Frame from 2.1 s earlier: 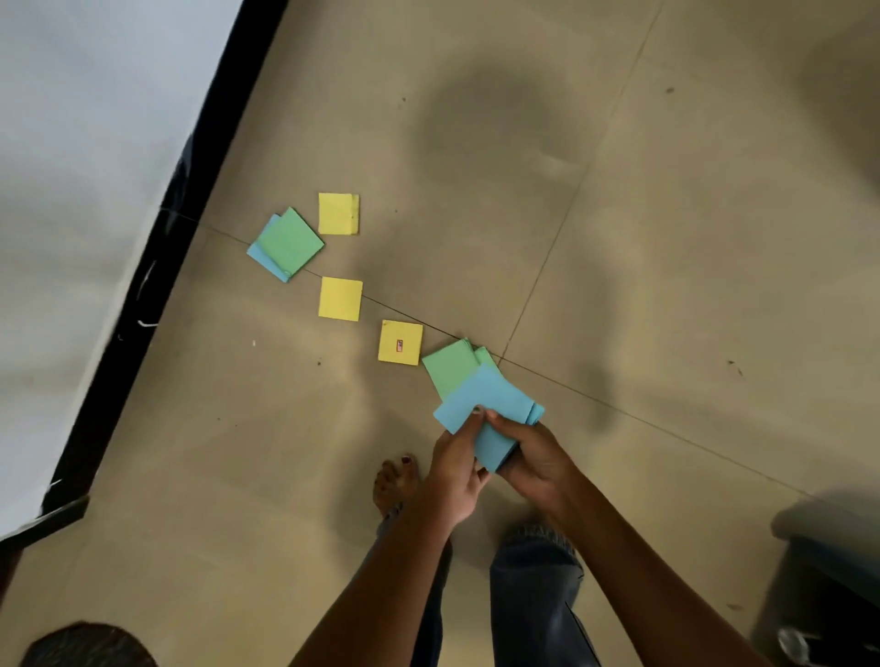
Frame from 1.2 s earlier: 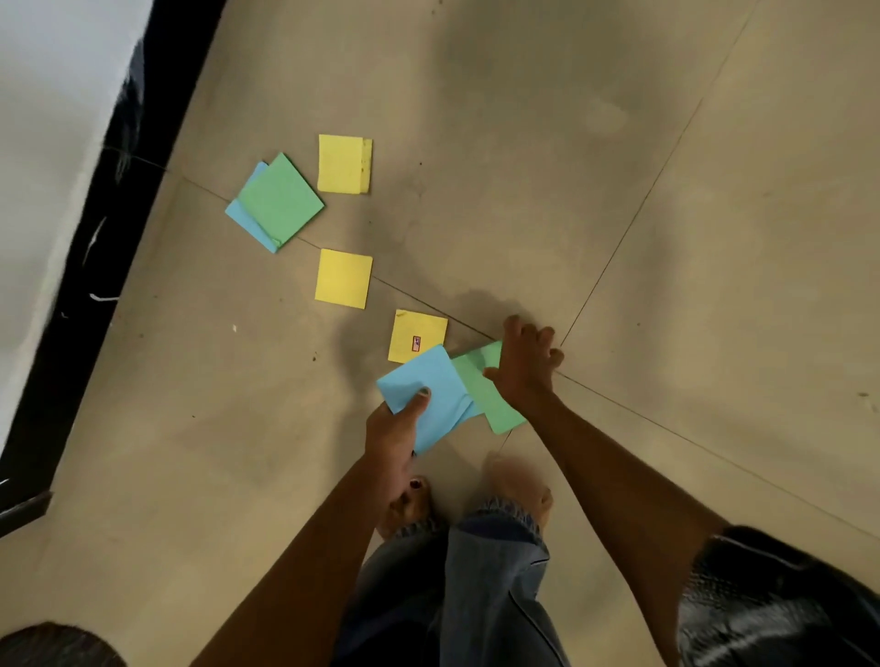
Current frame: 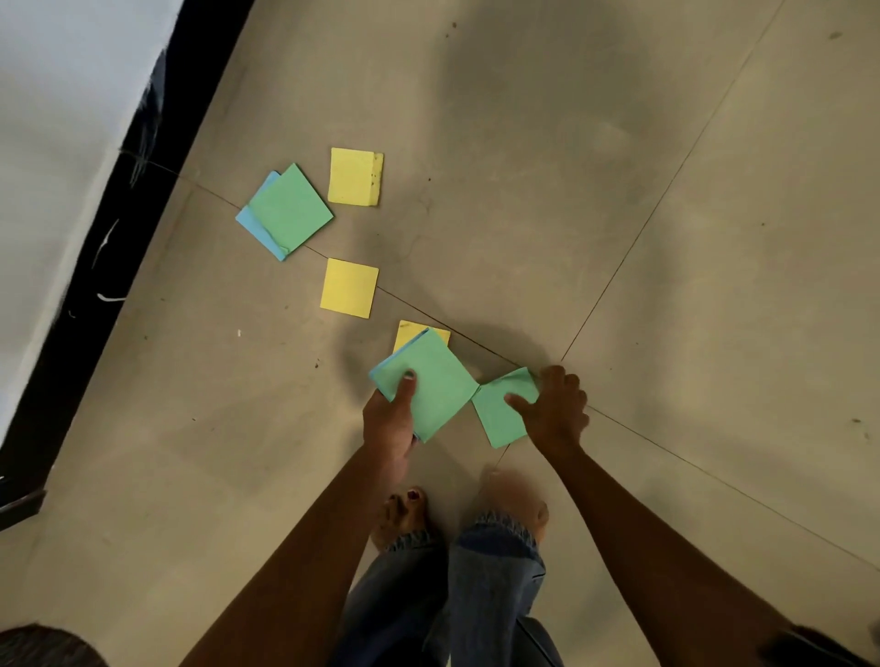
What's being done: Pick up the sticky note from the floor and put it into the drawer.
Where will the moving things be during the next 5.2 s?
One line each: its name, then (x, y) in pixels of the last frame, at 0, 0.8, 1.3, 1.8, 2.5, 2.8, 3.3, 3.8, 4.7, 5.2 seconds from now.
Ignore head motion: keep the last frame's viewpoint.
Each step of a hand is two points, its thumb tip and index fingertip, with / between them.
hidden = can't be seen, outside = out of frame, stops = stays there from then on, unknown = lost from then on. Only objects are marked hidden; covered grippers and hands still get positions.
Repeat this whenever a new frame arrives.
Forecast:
green sticky note pad: (428, 384) (405, 414) (322, 349) (280, 323) (189, 277) (153, 243) (210, 237) (162, 246) hidden hidden
green sticky note pad: (506, 407) (494, 436) (310, 400) (267, 346) (87, 279) (25, 225) (163, 213) (117, 224) hidden hidden
yellow sticky note pad with red logo: (419, 334) (419, 334) (419, 334) (414, 348) (363, 306) (336, 223) (349, 162) (349, 163) (349, 163) (350, 180)
green and blue sticky note stack: (286, 210) (286, 210) (286, 210) (286, 210) (286, 210) (286, 210) (286, 210) (269, 225) (205, 194) (189, 231)
left hand: (411, 372)/(409, 371) (397, 393)/(399, 393) (342, 358)/(353, 365) (287, 328)/(289, 335) (196, 288)/(212, 301) (158, 252)/(179, 270) (220, 248)/(229, 258) (171, 256)/(183, 261) (162, 152)/(203, 182) (170, 216)/(175, 214)
right hand: (510, 395)/(546, 376) (493, 422)/(488, 381) (355, 392)/(399, 343) (423, 378)/(437, 328) (352, 320)/(392, 298) (337, 232)/(366, 220) (364, 166)/(379, 129) (288, 224)/(303, 186) (215, 202)/(245, 171) (351, 166)/(352, 128)

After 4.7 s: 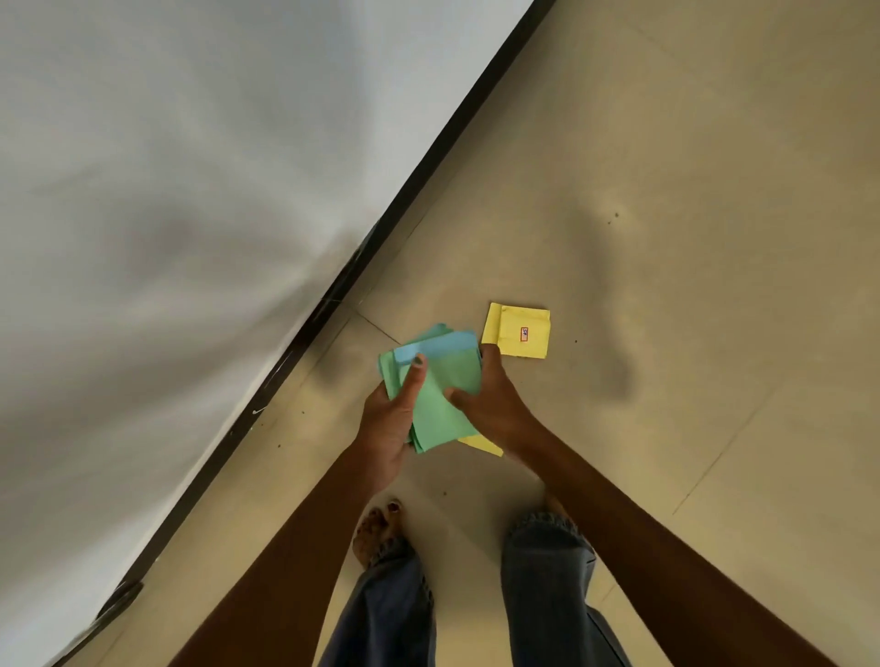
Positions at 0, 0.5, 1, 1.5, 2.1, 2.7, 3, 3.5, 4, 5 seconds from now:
yellow sticky note pad with red logo: (524, 333) (508, 335) (513, 378) (488, 436) (479, 451) hidden hidden hidden hidden hidden
yellow sticky note pad: (494, 326) (494, 328) (491, 361) hidden hidden hidden hidden hidden hidden hidden
yellow sticky note pad: (483, 444) (483, 444) (483, 444) (468, 434) hidden hidden hidden hidden hidden hidden
green and blue sticky note stack: (443, 389) (400, 401) (431, 383) (443, 381) (441, 410) hidden hidden hidden hidden hidden
left hand: (422, 359)/(433, 369) (384, 385)/(380, 376) (416, 366)/(412, 357) (431, 365)/(426, 354) (426, 393)/(423, 382) unknown
right hand: (442, 389)/(460, 354) (509, 321)/(514, 287) (488, 366)/(507, 347) (478, 441)/(481, 386) (493, 450)/(499, 425) unknown

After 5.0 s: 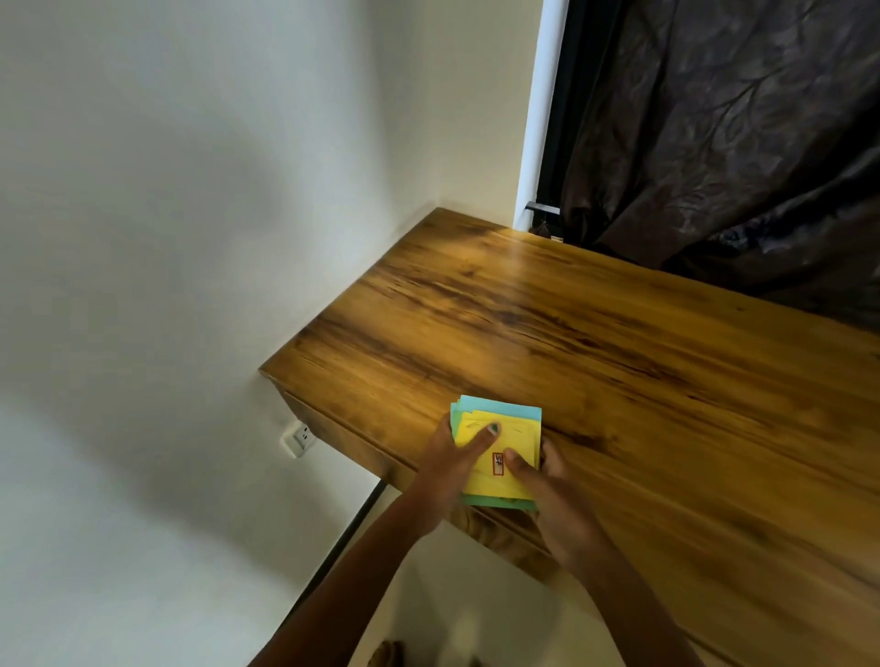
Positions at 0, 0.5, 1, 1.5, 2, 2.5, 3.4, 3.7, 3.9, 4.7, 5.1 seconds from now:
yellow sticky note pad with red logo: (499, 457) (505, 448) (487, 495) (435, 521) (376, 537) (376, 520) (347, 514) (344, 512) (345, 513) (309, 488) (309, 488)
green and blue sticky note stack: (499, 408) (508, 406) (490, 448) (435, 472) (373, 487) (388, 479) (356, 479) (352, 479) (353, 479) (290, 482) (290, 482)
wooden drawer: (474, 523) (474, 523) (462, 515) (469, 597) (454, 594) (454, 594) (454, 594) (454, 594) (454, 594) (455, 589) (459, 576)
left hand: (495, 418)/(486, 414) (364, 473)/(387, 493) (356, 456)/(402, 472) (310, 523)/(357, 541) (321, 484)/(319, 457) (381, 511)/(384, 489) (347, 496)/(348, 476) (344, 496)/(343, 464) (342, 489)/(341, 455) (357, 542)/(378, 497) (376, 538)/(395, 482)
right hand: (502, 453)/(506, 431) (513, 449)/(523, 436) (500, 497)/(515, 480) (450, 520)/(472, 499) (393, 535)/(407, 516) (387, 541)/(400, 513) (366, 538)/(361, 517) (361, 529)/(356, 509) (377, 514)/(394, 474) (309, 609)/(365, 527) (334, 590)/(419, 511)

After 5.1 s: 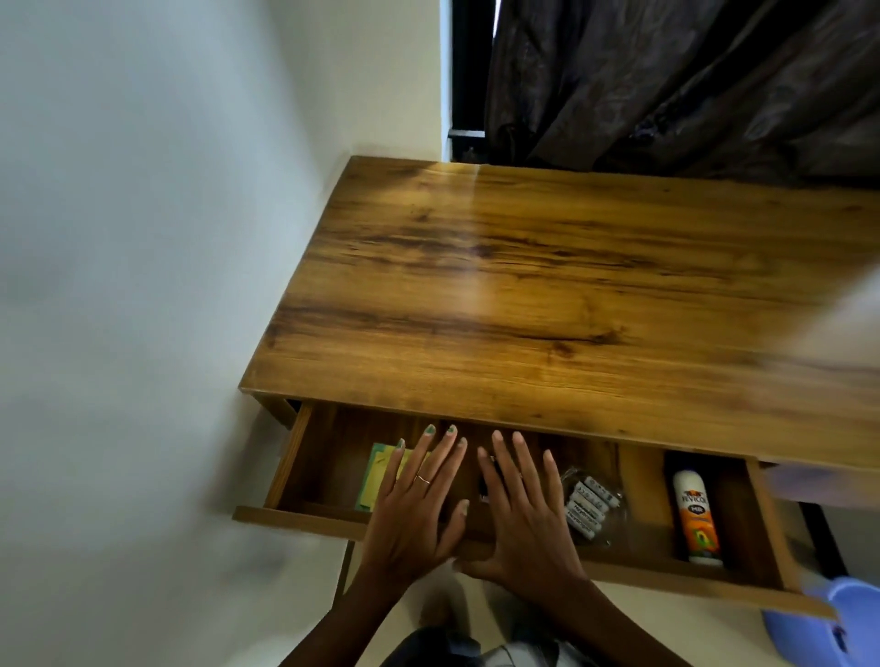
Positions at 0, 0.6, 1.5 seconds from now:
wooden drawer: (527, 502) (516, 453) (513, 446)
left hand: (465, 500)/(459, 442) (495, 433)/(478, 381) (489, 411)/(485, 380)
right hand: (446, 565)/(487, 459) (521, 476)/(509, 411) (510, 433)/(509, 405)

